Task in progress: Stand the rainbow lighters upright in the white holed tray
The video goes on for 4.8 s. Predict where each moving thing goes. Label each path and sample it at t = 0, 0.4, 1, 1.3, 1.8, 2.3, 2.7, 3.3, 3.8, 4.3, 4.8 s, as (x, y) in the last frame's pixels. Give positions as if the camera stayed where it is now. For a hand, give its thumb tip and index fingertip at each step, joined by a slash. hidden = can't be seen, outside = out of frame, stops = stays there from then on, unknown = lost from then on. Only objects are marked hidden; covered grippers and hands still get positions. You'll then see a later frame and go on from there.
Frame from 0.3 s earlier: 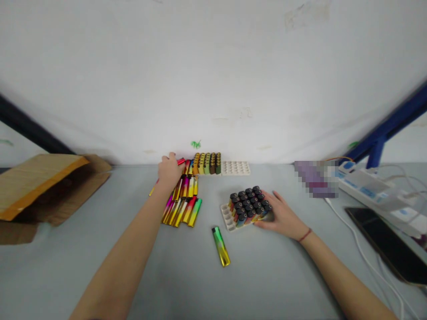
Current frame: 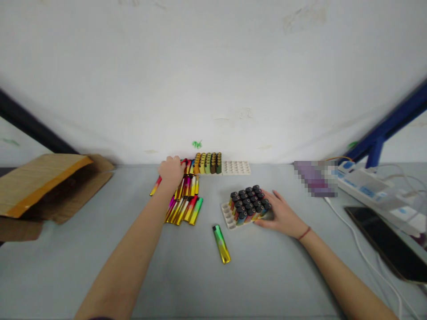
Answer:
green and gold lighter: (222, 244) (222, 244) (213, 240) (161, 194) hidden hidden hidden hidden hidden hidden hidden
row of rainbow lighters: (184, 211) (184, 211) (184, 211) (184, 211) (185, 210) (177, 202) (176, 204) (177, 209) stops
left hand: (186, 163)/(180, 163) (185, 177)/(186, 174) (216, 255)/(219, 244) (170, 198)/(171, 191) (193, 225)/(196, 203) (192, 213)/(197, 205) (202, 214)/(200, 198) (241, 214)/(235, 193) (238, 214)/(232, 188) (237, 208)/(232, 192) (237, 213)/(238, 206)

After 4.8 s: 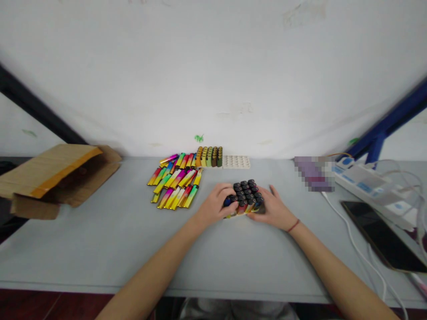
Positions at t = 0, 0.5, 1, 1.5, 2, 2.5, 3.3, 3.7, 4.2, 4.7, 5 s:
bunch of rainbow lighters: (230, 202) (229, 200) (229, 202) (213, 185) (176, 153) (187, 155) (181, 158) stops
left hand: (235, 203)/(236, 196) (234, 202)/(234, 193) (233, 202)/(234, 196) (216, 178)/(211, 176) (184, 155)/(179, 149) (196, 152)/(182, 148) (180, 159)/(178, 151) (177, 157)/(181, 152) (242, 214)/(241, 186) (243, 211)/(239, 187) (241, 210)/(235, 186)

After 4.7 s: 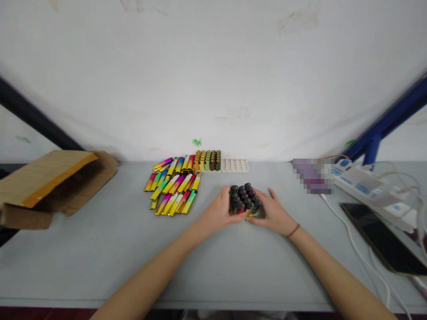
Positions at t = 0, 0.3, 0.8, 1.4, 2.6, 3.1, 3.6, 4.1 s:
bunch of rainbow lighters: (236, 200) (233, 201) (233, 202) (234, 203) (156, 174) (152, 179) stops
left hand: (243, 215)/(238, 191) (240, 215)/(235, 191) (237, 210)/(237, 194) (241, 209)/(239, 198) (169, 167)/(158, 164) (161, 168)/(164, 165) (157, 171)/(157, 170) (157, 171)/(159, 168)

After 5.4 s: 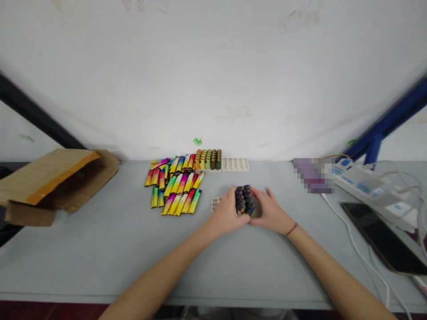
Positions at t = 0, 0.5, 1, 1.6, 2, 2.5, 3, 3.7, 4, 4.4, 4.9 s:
bunch of rainbow lighters: (240, 200) (238, 200) (236, 200) (235, 198) (234, 199) (179, 172) (160, 168) (177, 175) (176, 179) (179, 181) (172, 183)
silver and gold lighter: hidden hidden hidden hidden hidden hidden (198, 182) (198, 182) (204, 181) (214, 184) (213, 180)
left hand: (245, 215)/(244, 190) (243, 213)/(240, 193) (243, 211)/(239, 194) (243, 210)/(238, 194) (243, 208)/(238, 196) (188, 161)/(182, 162) (168, 160)/(168, 161) (188, 174)/(177, 168) (187, 173)/(180, 170) (196, 174)/(192, 170) (212, 184)/(209, 182)

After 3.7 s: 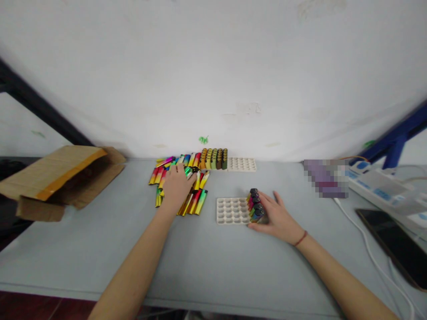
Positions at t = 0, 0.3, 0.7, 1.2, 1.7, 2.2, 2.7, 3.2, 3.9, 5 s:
white holed tray: (238, 211) (238, 211) (238, 211) (238, 211) (238, 211) (238, 211) (238, 211) (238, 211) (238, 211) (243, 194)
bunch of rainbow lighters: (183, 174) (182, 178) (185, 180) (178, 182) stops
silver and gold lighter: (204, 180) (209, 181) (220, 184) (219, 180) (222, 182) (224, 181) (166, 157) (167, 161) (162, 162) (162, 162)
left hand: (194, 173)/(183, 166) (193, 171)/(186, 169) (202, 173)/(198, 169) (218, 184)/(214, 182) (216, 185)/(218, 181) (216, 184)/(221, 179) (166, 161)/(166, 158) (175, 162)/(173, 162) (249, 208)/(239, 177) (257, 212)/(254, 207)
right hand: (249, 225)/(250, 193) (249, 225)/(250, 193) (248, 225)/(250, 193) (249, 224)/(250, 192) (249, 224)/(250, 192) (249, 223)/(250, 193) (249, 224)/(250, 194) (249, 224)/(250, 193) (250, 223)/(250, 192) (261, 213)/(254, 207)

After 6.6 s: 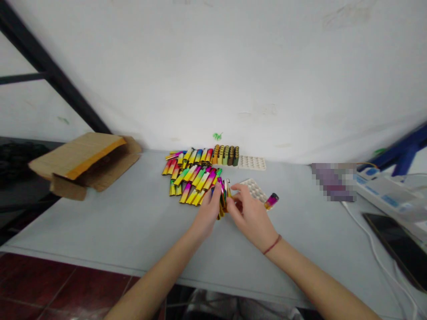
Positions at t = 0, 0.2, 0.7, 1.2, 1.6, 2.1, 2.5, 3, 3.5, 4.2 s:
white holed tray: (254, 193) (254, 193) (254, 193) (254, 193) (254, 193) (255, 197) (254, 201) (259, 213) (260, 212) (253, 199)
bunch of rainbow lighters: (222, 194) (206, 187) (196, 172) (197, 176) (198, 175) (195, 173) stops
magenta and gold lighter: (271, 202) (271, 202) (271, 202) (271, 202) (271, 202) (271, 201) (269, 192) (231, 175) (227, 178) (225, 177)
left hand: (222, 182)/(225, 188) (209, 182)/(208, 188) (190, 168)/(184, 166) (193, 168)/(189, 164) (193, 167)/(191, 164) (255, 216)/(256, 192) (260, 224)/(259, 203) (268, 237)/(266, 212) (269, 238)/(266, 213) (248, 210)/(251, 203)
right hand: (229, 200)/(226, 192) (211, 191)/(211, 183) (207, 170)/(209, 169) (203, 172)/(206, 172) (211, 202)/(211, 200) (269, 204)/(273, 200) (268, 196)/(271, 202) (228, 177)/(229, 180) (226, 177)/(228, 182) (252, 206)/(251, 199)

